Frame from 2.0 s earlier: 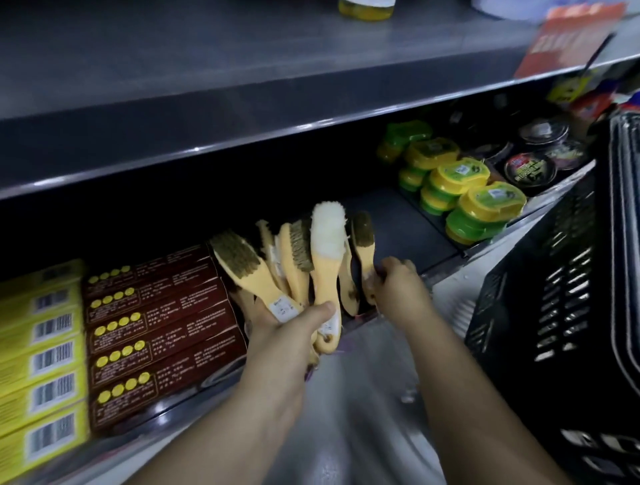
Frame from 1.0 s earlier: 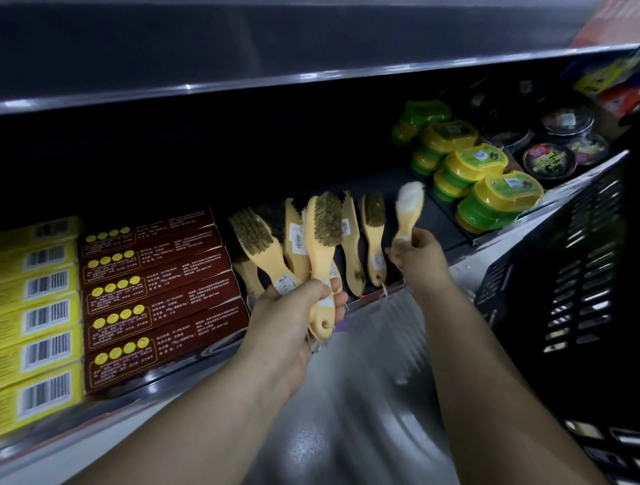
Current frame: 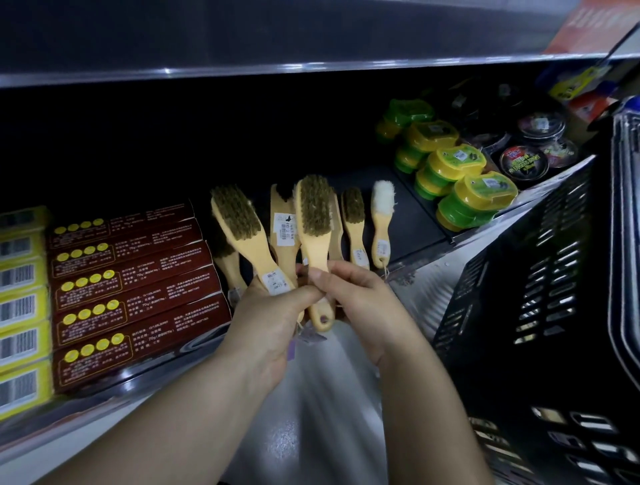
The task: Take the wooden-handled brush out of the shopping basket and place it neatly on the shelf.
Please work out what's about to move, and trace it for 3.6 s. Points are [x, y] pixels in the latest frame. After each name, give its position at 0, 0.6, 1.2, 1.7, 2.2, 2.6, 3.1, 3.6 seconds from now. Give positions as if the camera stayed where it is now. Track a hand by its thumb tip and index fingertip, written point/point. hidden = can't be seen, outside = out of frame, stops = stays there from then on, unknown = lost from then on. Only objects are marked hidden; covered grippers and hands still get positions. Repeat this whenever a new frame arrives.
wooden brush with dark bristles: [316, 248] [415, 206] [390, 214] stops
notched wooden brush with label: [285, 235] [296, 232] [311, 232] [310, 236] [427, 200] [406, 202] [407, 200] [410, 199]
wide double-sided wooden brush: [252, 245] [261, 240] [272, 240] [278, 241] [277, 241] [272, 244] [269, 246] [258, 245]
left hand: [327, 286]/[320, 265] [323, 277]/[305, 253] [310, 257]/[314, 263] [314, 262]/[311, 244] [292, 249]/[314, 259] [287, 247]/[297, 244] [272, 263]/[295, 257] [276, 276]/[286, 264]
right hand: [306, 272]/[295, 279] [414, 224]/[408, 227] [399, 237]/[397, 230] [313, 263]/[303, 269] [425, 224]/[419, 215] [422, 233]/[415, 217] [417, 233]/[427, 208] [267, 261]/[263, 256]

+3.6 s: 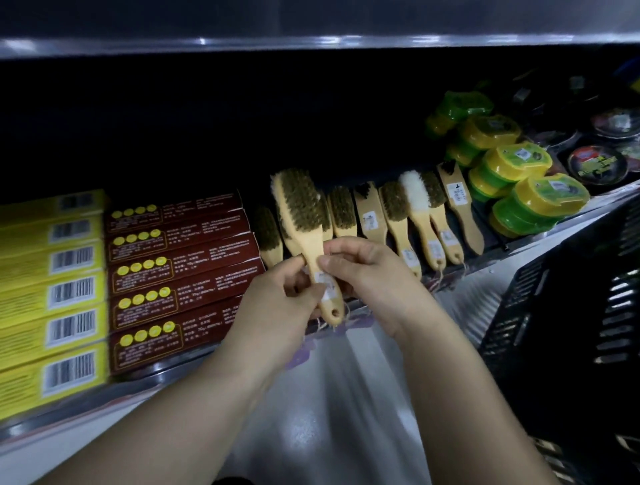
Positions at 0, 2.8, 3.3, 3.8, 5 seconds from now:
left hand: [328, 275]/[341, 264] outside unknown
right hand: [316, 259]/[312, 253] outside unknown

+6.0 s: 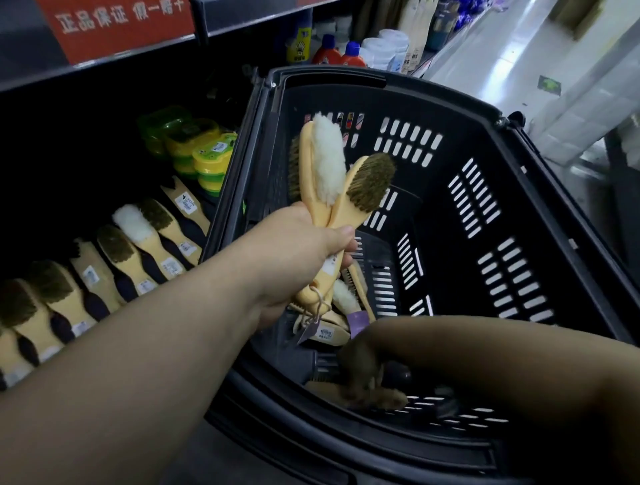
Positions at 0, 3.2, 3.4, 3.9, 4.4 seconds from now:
double-sided brush with white fleece: [322, 195] outside outside outside outside
wooden brush with olive bristles: [349, 214] outside outside outside outside
wooden brush with olive bristles: [355, 396] outside outside outside outside
notched wooden brush with label: [324, 333] outside outside outside outside
left hand: [353, 229]/[358, 226] outside outside outside outside
right hand: [358, 392]/[366, 392] outside outside outside [3, 352]/outside

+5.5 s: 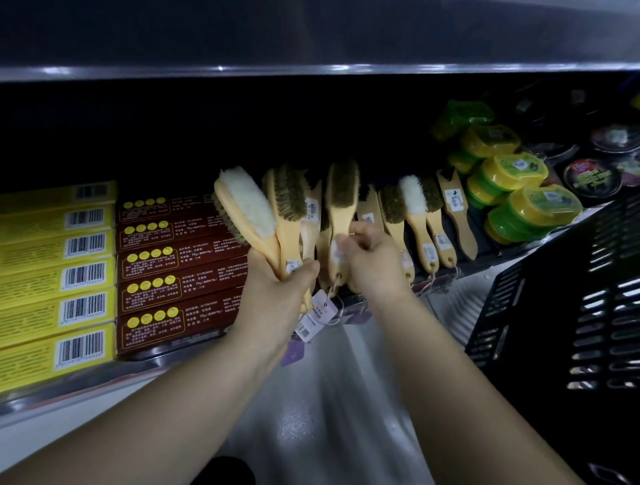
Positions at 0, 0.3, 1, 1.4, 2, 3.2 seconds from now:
double-sided brush with white fleece: [258, 228] [267, 229] [307, 229] [324, 244] [407, 213] [384, 222]
wooden brush with olive bristles: [288, 228] [300, 229] [381, 215] [354, 223] [360, 226] [360, 226]
left hand: [316, 259]/[295, 243] [298, 252]/[301, 246] [319, 254]/[336, 239] [334, 266]/[337, 252] [368, 224]/[374, 205] [381, 261]/[380, 198]
right hand: [339, 233]/[337, 230] [330, 246]/[325, 238] [376, 228]/[368, 238] [352, 241]/[366, 211] [392, 251]/[391, 241] [399, 239]/[403, 217]

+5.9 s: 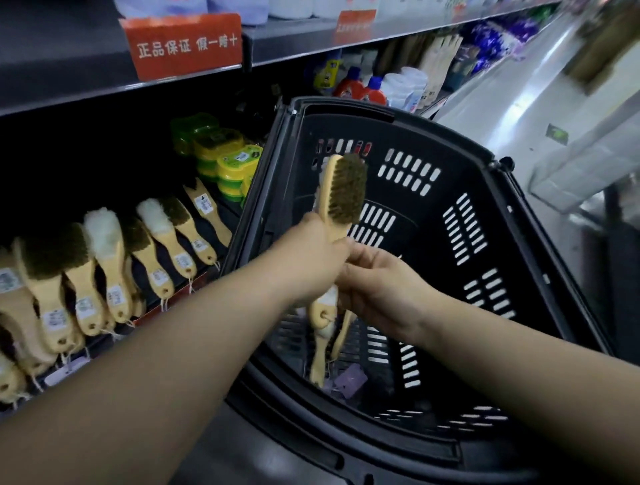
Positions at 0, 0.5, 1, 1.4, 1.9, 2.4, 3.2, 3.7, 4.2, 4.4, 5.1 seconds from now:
double-sided wooden brush: [336, 225] [355, 204] [338, 197] [343, 211] [329, 205] [331, 204] [158, 209] outside outside outside [62, 255]
wooden brush with brown bristles: [321, 350] [335, 300] [347, 261] [376, 217] [356, 216] [358, 215] [177, 189] outside outside outside [86, 240]
slim wooden brush with dark bristles: [343, 333] [343, 333] [343, 333] [343, 333] [354, 316] [348, 305] [246, 166] [48, 294] [112, 251] [126, 241] [115, 240]
left hand: [353, 237]/[335, 231] [348, 224]/[362, 216] [336, 223]/[346, 212] [357, 223]/[364, 222] [353, 247]/[338, 229] [352, 246]/[338, 230] [230, 250]/[245, 210] outside outside [28, 319]/[31, 314] [115, 254]/[111, 245]

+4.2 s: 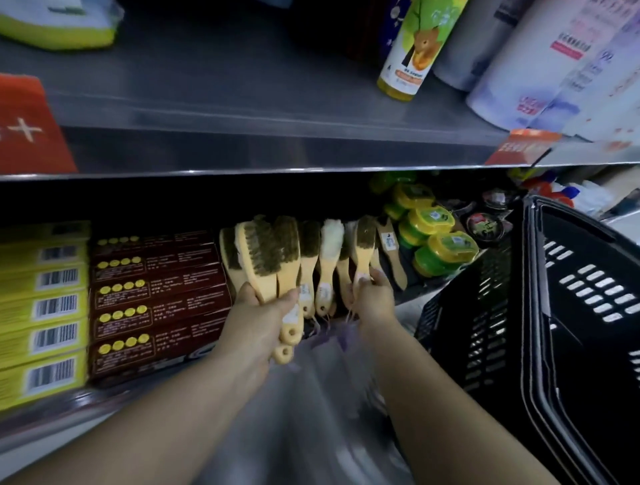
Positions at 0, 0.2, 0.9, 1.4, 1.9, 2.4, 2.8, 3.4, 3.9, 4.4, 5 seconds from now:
double-sided wooden brush: [264, 280] [279, 279] [335, 253] [345, 258] [352, 260] [370, 249] [395, 247] [383, 249] [395, 257] [391, 253] [390, 247]
wooden brush with brown bristles: [288, 272] [304, 273] [354, 249] [384, 243] [372, 255] stops
slim wooden brush with dark bristles: [352, 260] [348, 253] [355, 252] [362, 251] stops
left hand: [295, 288]/[286, 283] [310, 293]/[302, 287] [356, 264]/[349, 254] [341, 280]/[357, 263] [353, 277]/[357, 264] [367, 269]/[376, 254] [375, 295]/[381, 266] [365, 299]/[377, 269] [289, 305]/[295, 272] [353, 290]/[366, 263] [369, 296]/[385, 266]

